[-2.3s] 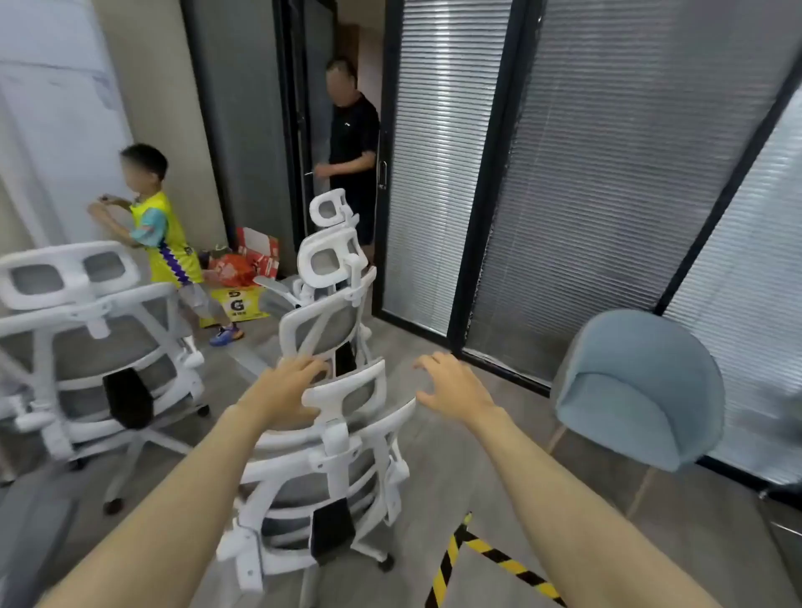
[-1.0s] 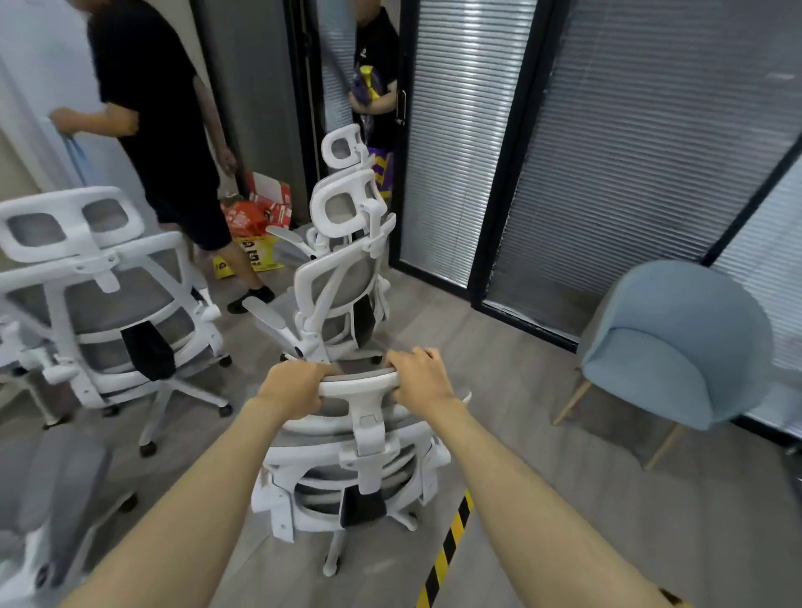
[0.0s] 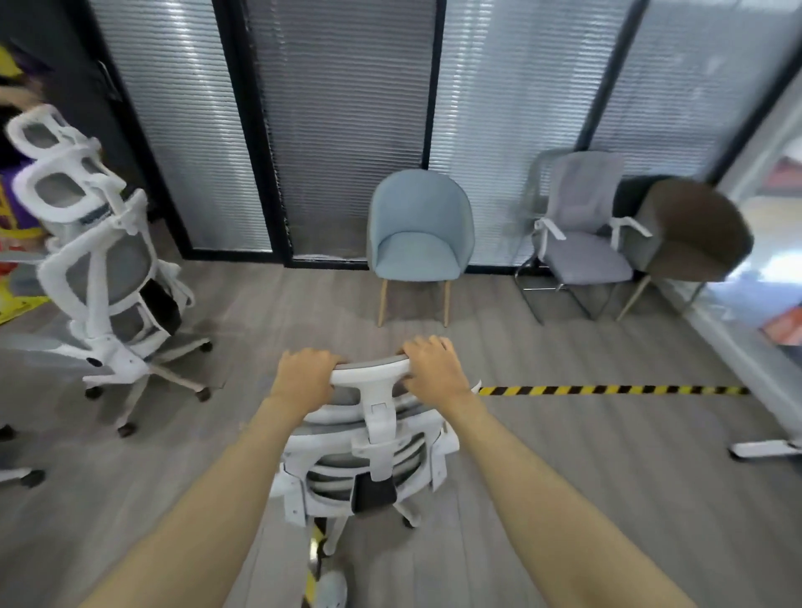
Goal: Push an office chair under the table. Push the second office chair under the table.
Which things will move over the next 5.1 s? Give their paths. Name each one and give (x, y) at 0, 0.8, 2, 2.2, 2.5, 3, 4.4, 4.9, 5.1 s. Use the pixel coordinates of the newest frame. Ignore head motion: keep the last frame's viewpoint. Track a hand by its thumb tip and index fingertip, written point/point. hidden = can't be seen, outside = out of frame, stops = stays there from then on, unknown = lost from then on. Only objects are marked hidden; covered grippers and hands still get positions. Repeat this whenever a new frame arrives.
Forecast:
white mesh office chair: (366, 454) (610, 483) outside outside outside outside stops
left hand: (324, 380)/(346, 368) (586, 392)/(606, 386) outside outside outside outside (258, 402)/(257, 391) (137, 320)/(140, 316) (109, 298)/(111, 294)
right hand: (406, 379)/(406, 362) (698, 434)/(690, 414) outside outside outside outside (336, 353)/(326, 349) (229, 299)/(224, 295) (199, 282)/(195, 280)

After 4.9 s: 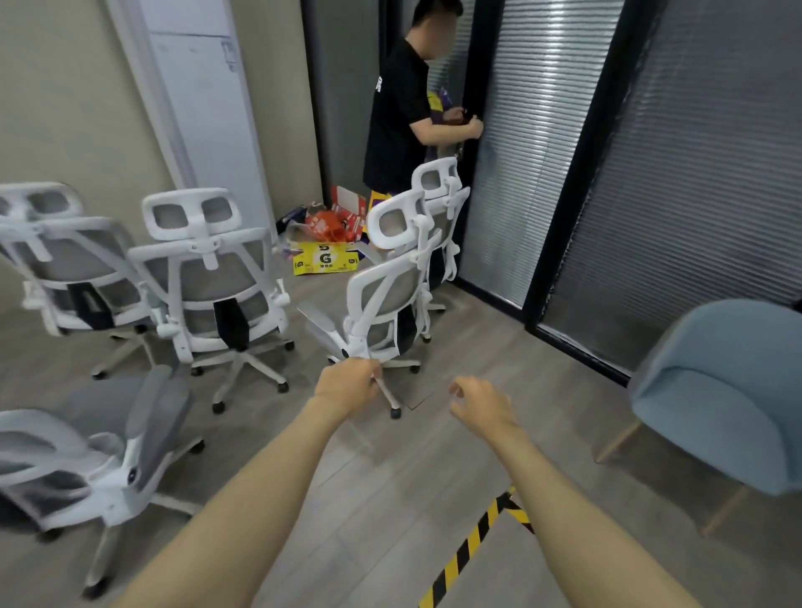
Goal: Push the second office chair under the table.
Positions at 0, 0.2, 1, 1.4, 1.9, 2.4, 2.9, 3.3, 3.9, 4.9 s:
white mesh office chair: (382, 307) (382, 307) (384, 289) (390, 287) (390, 289) (385, 303) (389, 334) (414, 382) (423, 537) hidden
left hand: (372, 381)/(377, 375) (367, 342)/(371, 337) (377, 224)/(380, 211) (391, 214)/(391, 200) (401, 212)/(398, 208) (385, 227)/(394, 222) (389, 254)/(400, 247) (413, 293)/(422, 290) (440, 423)/(455, 421) unknown
right hand: (455, 401)/(454, 391) (440, 361)/(438, 355) (422, 241)/(420, 241) (425, 206)/(416, 189) (419, 206)/(410, 199) (420, 222)/(413, 213) (433, 256)/(428, 245) (469, 308)/(466, 292) (522, 522)/(532, 479) unknown

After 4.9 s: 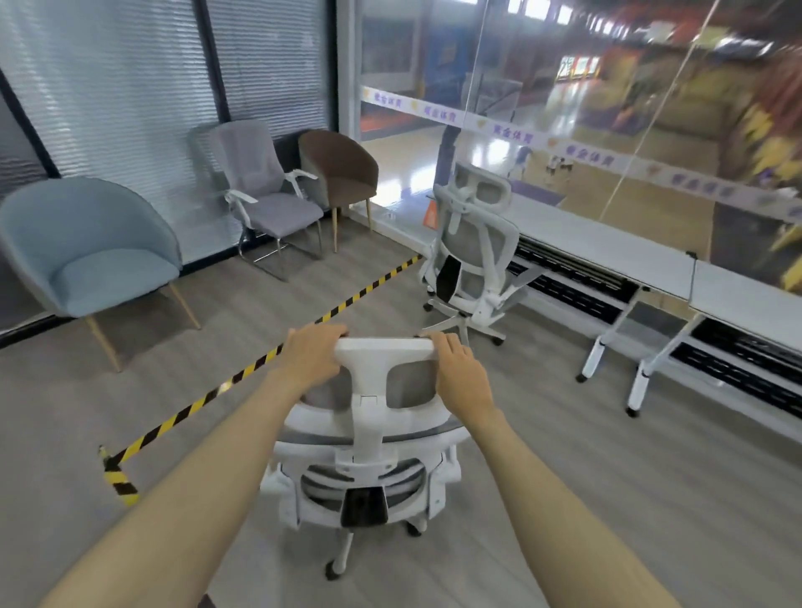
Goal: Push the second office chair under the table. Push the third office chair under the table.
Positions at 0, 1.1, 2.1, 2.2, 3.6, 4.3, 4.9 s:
white mesh office chair: (363, 461) (583, 329) (621, 353) stops
left hand: (330, 355)/(342, 346) (572, 251)/(584, 247) (549, 252)/(550, 252) (528, 258)/(531, 258) outside unknown
right hand: (451, 371)/(431, 343) (641, 291)/(650, 272) (603, 271)/(597, 273) (586, 273)/(581, 276) outside unknown

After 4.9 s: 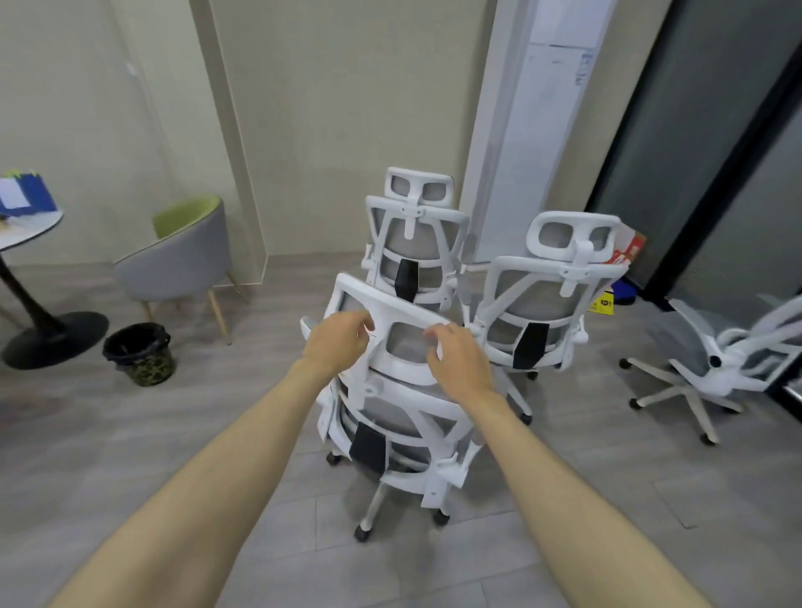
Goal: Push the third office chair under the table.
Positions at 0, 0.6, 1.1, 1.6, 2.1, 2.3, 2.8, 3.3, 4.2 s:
white mesh office chair: (391, 420) (388, 419) (381, 426) (375, 491) outside outside outside hidden hidden
left hand: (356, 328)/(369, 327) (355, 298)/(370, 295) (357, 308)/(368, 317) (373, 374)/(378, 382) (379, 539)/(391, 557) outside unknown
right hand: (435, 351)/(427, 337) (414, 328)/(416, 323) (416, 350)/(417, 339) (422, 446)/(426, 446) outside outside unknown

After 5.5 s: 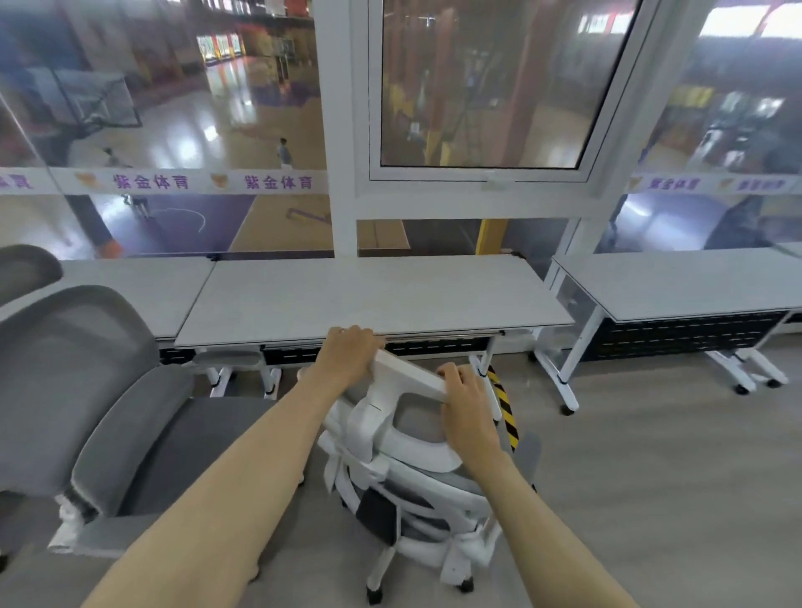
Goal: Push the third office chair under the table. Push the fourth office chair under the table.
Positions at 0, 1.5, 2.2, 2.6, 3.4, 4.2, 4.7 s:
white mesh office chair: (407, 483) (421, 522) hidden hidden hidden hidden hidden
left hand: (353, 360)/(374, 356) outside unknown
right hand: (453, 403)/(441, 377) outside unknown

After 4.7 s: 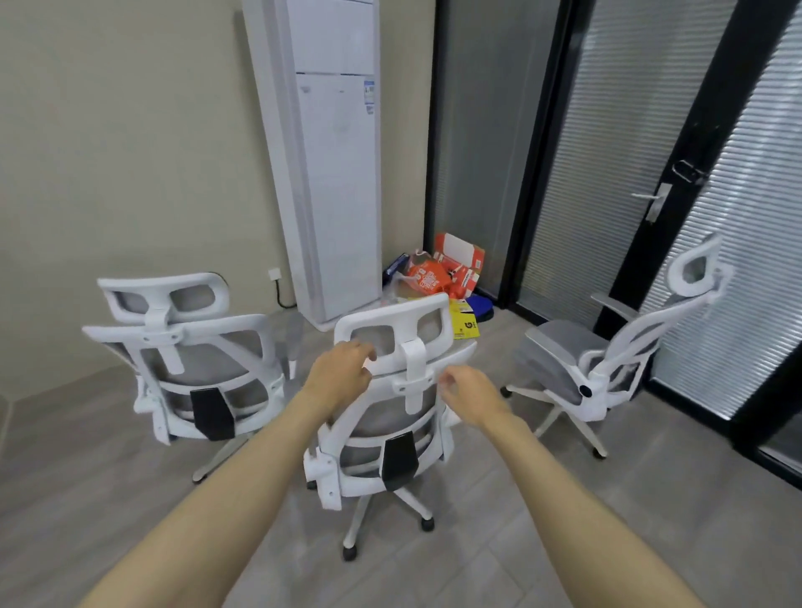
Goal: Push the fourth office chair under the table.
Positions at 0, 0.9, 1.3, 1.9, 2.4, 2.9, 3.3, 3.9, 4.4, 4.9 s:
white mesh office chair: (388, 420) (391, 427) (404, 455) (467, 552) outside outside outside hidden hidden hidden
left hand: (361, 369)/(371, 358) (379, 329)/(388, 321) (392, 353)/(405, 344) (463, 435)/(480, 432) outside outside unknown
right hand: (446, 389)/(439, 386) (431, 316)/(419, 312) (451, 350)/(440, 342) (542, 487)/(537, 461) outside unknown

